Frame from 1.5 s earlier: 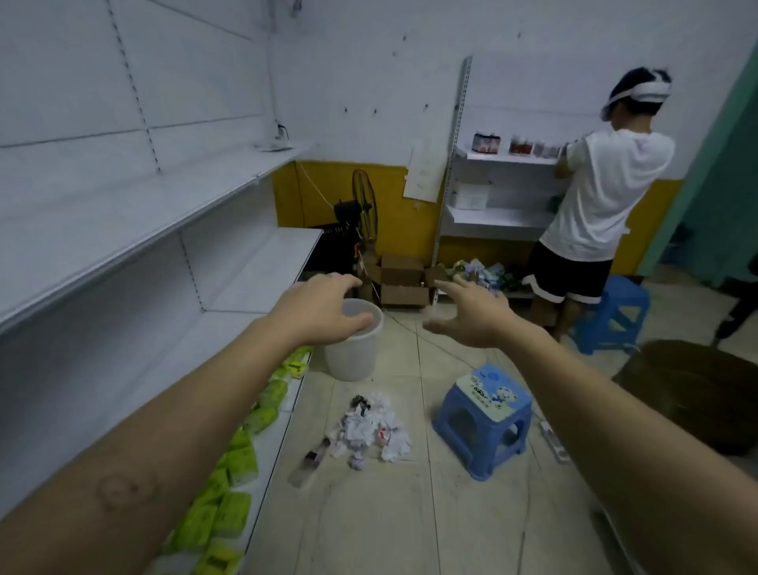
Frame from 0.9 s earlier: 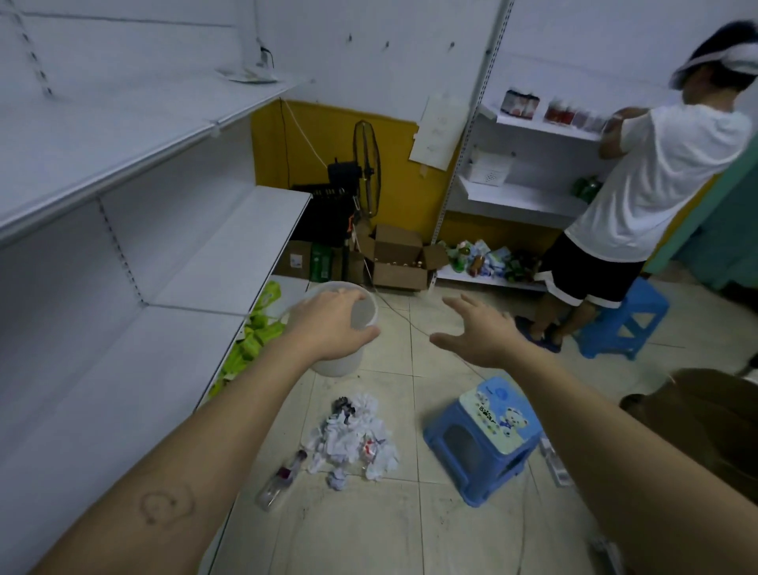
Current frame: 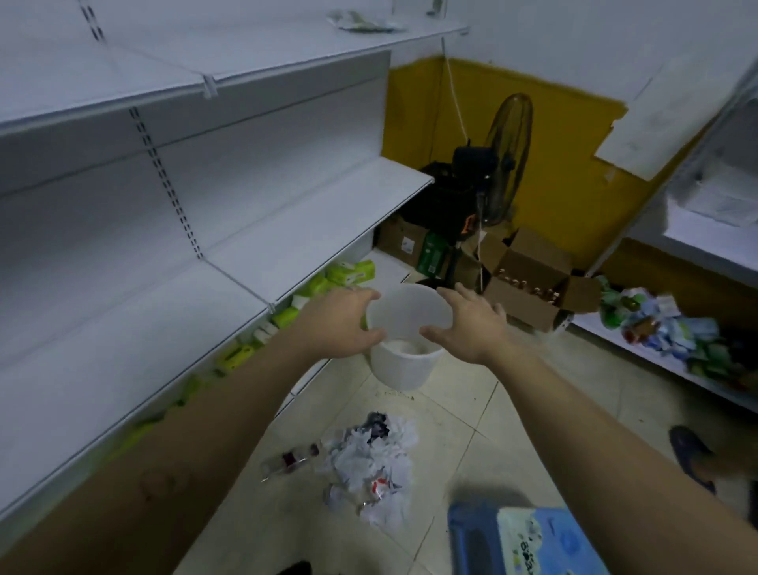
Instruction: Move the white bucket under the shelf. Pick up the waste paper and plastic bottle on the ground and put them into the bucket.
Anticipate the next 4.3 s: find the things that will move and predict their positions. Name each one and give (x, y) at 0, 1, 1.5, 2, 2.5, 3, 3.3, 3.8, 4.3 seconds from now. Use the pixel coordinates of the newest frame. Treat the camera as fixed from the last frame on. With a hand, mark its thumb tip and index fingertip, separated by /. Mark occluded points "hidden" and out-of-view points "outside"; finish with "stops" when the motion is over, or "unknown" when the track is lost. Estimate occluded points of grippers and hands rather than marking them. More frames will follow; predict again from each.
crumpled black wrapper: (375, 426) (375, 426) (375, 426) (375, 426) (375, 426) (375, 426) (375, 426) (370, 439) (395, 386)
small white tissue scrap: hidden hidden hidden hidden hidden hidden (341, 456) (334, 460) (351, 401)
left hand: (386, 330)/(378, 291) (351, 310)/(332, 289) (362, 380)/(344, 366) (400, 425)/(377, 412) (420, 437)/(398, 424) (379, 439)/(366, 433) (369, 435)/(354, 440) (349, 441)/(348, 448) (387, 400)/(387, 404)
right hand: (419, 326)/(438, 285) (367, 309)/(369, 288) (367, 377)/(361, 357) (403, 419)/(390, 392) (432, 425)/(419, 398) (406, 423)/(398, 408) (380, 432)/(369, 415) (376, 427)/(380, 424) (411, 385)/(424, 380)

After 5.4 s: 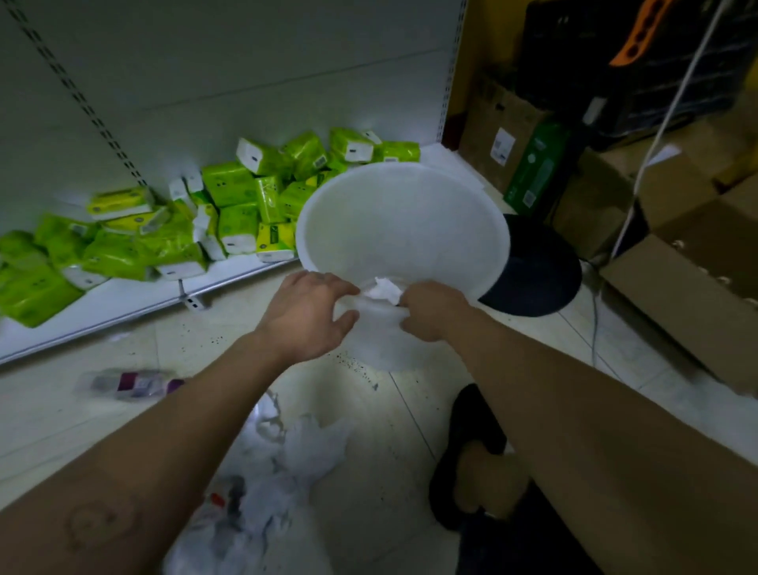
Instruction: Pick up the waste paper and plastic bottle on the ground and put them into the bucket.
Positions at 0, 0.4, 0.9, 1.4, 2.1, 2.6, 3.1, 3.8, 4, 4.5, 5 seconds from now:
white plastic bucket: (403, 255) (431, 326) (420, 337) stops
crumpled white tissue: hidden hidden hidden (249, 438) (249, 438) (249, 438) (256, 449) (237, 331) (343, 337) (360, 395) hidden
crumpled white tissue: (315, 446) (315, 446) (315, 446) (315, 446) (315, 446) (314, 451) (309, 454) (329, 314) (393, 326) (384, 360) (376, 392)
left hand: (361, 311)/(361, 285) (297, 420)/(295, 374) (189, 524)/(184, 472) (235, 501)/(247, 478) (241, 488)/(246, 461) (248, 465)/(252, 427) (246, 455)/(246, 431) (238, 338)/(232, 306) (327, 325)/(328, 325) (313, 354)/(300, 325) (239, 505)/(233, 478)
right hand: (404, 322)/(398, 297) (372, 432)/(391, 412) (252, 479)/(251, 447) (296, 492)/(298, 457) (306, 501)/(317, 471) (313, 468)/(311, 443) (301, 469)/(296, 472) (347, 314)/(333, 294) (405, 328)/(405, 319) (347, 351)/(348, 308) (271, 501)/(274, 468)

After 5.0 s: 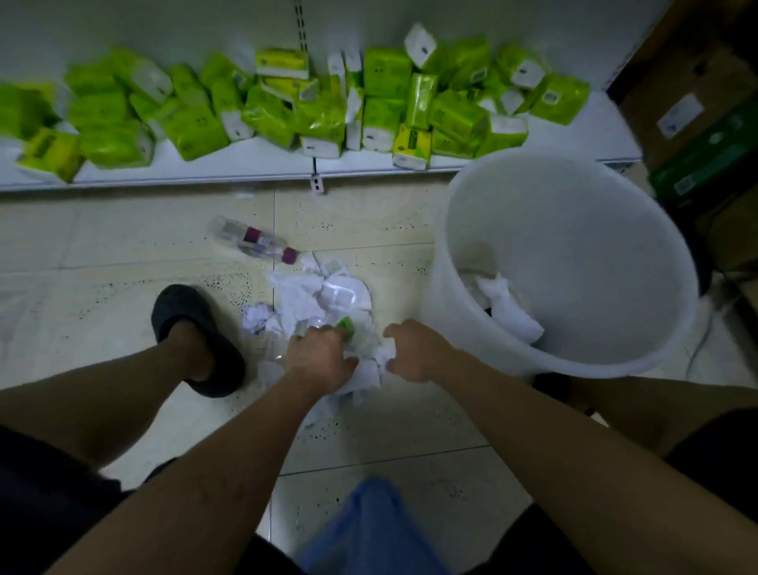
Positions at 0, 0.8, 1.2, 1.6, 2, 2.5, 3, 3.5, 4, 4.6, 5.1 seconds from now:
long white paper piece: (367, 368) (368, 372) (362, 372) (368, 292) (504, 233) (509, 296) hidden hidden hidden hidden hidden
white tissue wad: hidden (295, 315) (295, 315) (295, 315) (295, 315) (295, 315) (295, 315) (295, 315) (295, 315) (319, 317) (290, 286)
crumpled white tissue: hidden hidden hidden hidden hidden hidden hidden hidden (357, 326) (356, 346) (359, 319)
left hand: (358, 353)/(351, 333) (341, 367)/(341, 356) (338, 352)/(333, 348) (339, 284)/(340, 279) (458, 227)/(459, 223) (489, 272)/(479, 236) (350, 307)/(338, 252) (278, 310)/(276, 282) (319, 317)/(315, 310) (298, 320)/(310, 311) (266, 285)/(283, 287)
right hand: (388, 358)/(388, 337) (394, 372)/(399, 363) (387, 378)/(393, 377) (394, 304)/(386, 300) (549, 257)/(538, 252) (509, 277)/(529, 230) (387, 347)/(405, 280) (336, 344)/(346, 303) (342, 344)/(347, 337) (362, 350)/(361, 344) (366, 311)/(360, 314)

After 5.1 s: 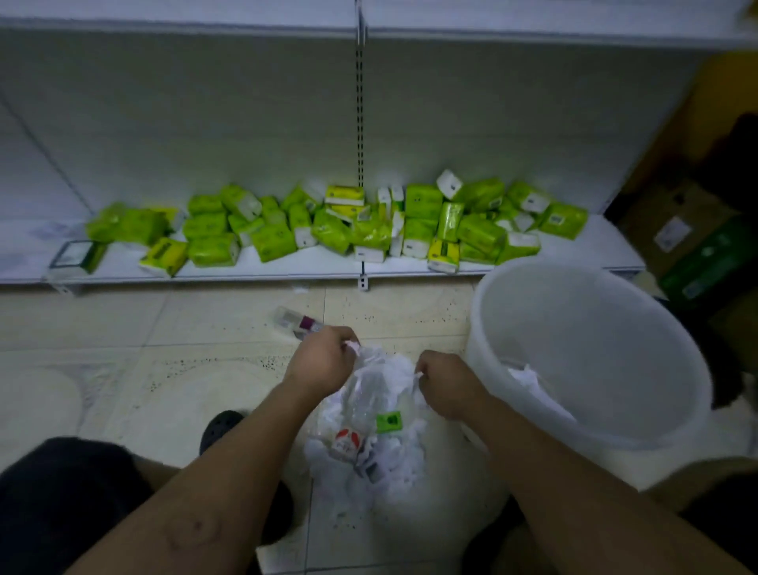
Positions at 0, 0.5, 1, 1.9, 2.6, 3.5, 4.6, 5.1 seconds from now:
white tissue wad: (353, 350) (487, 317) (566, 338) hidden hidden hidden hidden hidden
crumpled white tissue: (417, 382) (563, 306) (601, 358) hidden hidden hidden hidden hidden
clear bottle with red label: (352, 427) (352, 427) (352, 427) (352, 427) (354, 417) (362, 324) (570, 316) (577, 371)
white tissue scrap: hidden hidden hidden (410, 438) (408, 427) (409, 359) (651, 355) (651, 355)
left hand: (344, 345)/(356, 348) (473, 315)/(480, 305) (545, 321)/(531, 296) (355, 393)/(342, 362) (368, 412)/(356, 381) (374, 346)/(343, 305) (582, 303)/(545, 266) (570, 327)/(550, 294)
right hand: (426, 373)/(419, 376) (596, 316)/(591, 316) (589, 320)/(597, 281) (394, 406)/(399, 394) (401, 435)/(408, 427) (420, 354)/(418, 358) (627, 321)/(627, 310) (613, 322)/(611, 311)

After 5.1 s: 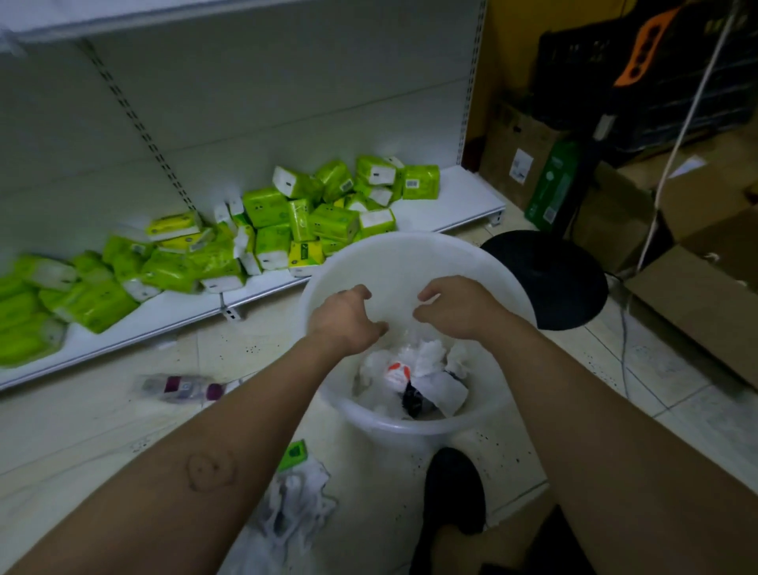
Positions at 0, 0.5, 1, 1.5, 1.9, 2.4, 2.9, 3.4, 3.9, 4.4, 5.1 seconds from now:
clear bottle with white barcode label: (199, 454) (199, 454) (199, 454) (204, 443) (213, 449) (177, 432) (111, 434) (153, 446) (171, 447) (176, 450) (226, 304)
white plastic grid frame: (256, 426) (256, 426) (256, 426) (246, 422) (256, 442) (232, 450) (208, 456) (238, 474) (254, 500) (262, 491) (350, 322)
left hand: (387, 324)/(366, 292) (197, 405)/(176, 356) (130, 465)/(110, 436) (215, 449)/(190, 437) (224, 458)/(199, 440) (188, 449)/(160, 428) (130, 460)/(90, 427) (166, 466)/(135, 440) (182, 466)/(152, 438) (187, 468)/(159, 442) (248, 318)/(196, 272)
right hand: (413, 310)/(418, 295) (226, 411)/(235, 368) (209, 448)/(223, 412) (244, 427)/(252, 407) (258, 422)/(259, 414) (234, 438)/(239, 443) (216, 447)/(219, 453) (245, 447)/(242, 453) (246, 471)/(247, 474) (254, 459)/(256, 464) (340, 286)/(346, 299)

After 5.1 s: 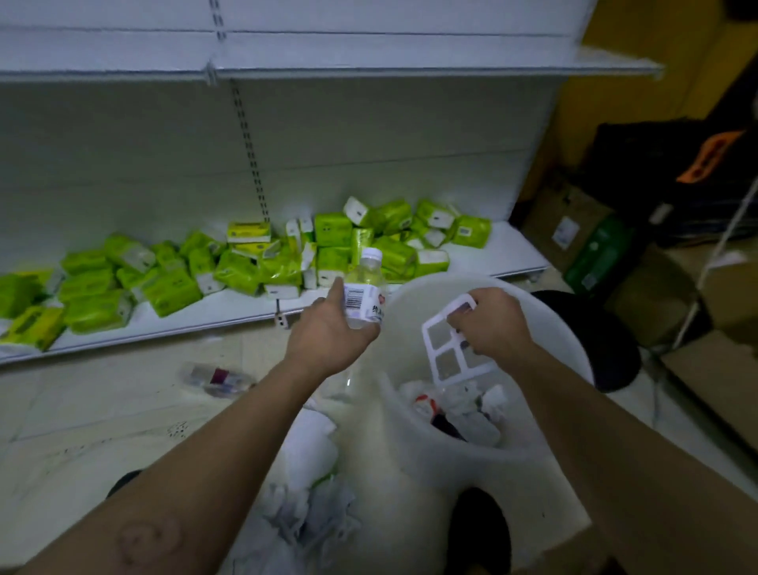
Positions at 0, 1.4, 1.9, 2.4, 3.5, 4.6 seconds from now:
white plastic grid frame: (456, 344) hidden hidden hidden hidden (471, 419)
crumpled paper ball: (215, 430) (215, 430) (215, 430) (234, 437) (214, 408) hidden
large white tissue sheet: (308, 445) (308, 445) (308, 445) (308, 447) (293, 441) (510, 394)
left hand: (379, 322)/(337, 275) (264, 435)/(243, 407) (234, 444)/(221, 431) (253, 457)/(227, 448) (247, 419)/(233, 410) (466, 351)/(448, 316)
right hand: (459, 311)/(458, 323) (302, 416)/(305, 390) (296, 447)/(298, 439) (303, 447)/(306, 438) (301, 418)/(298, 415) (508, 342)/(509, 327)

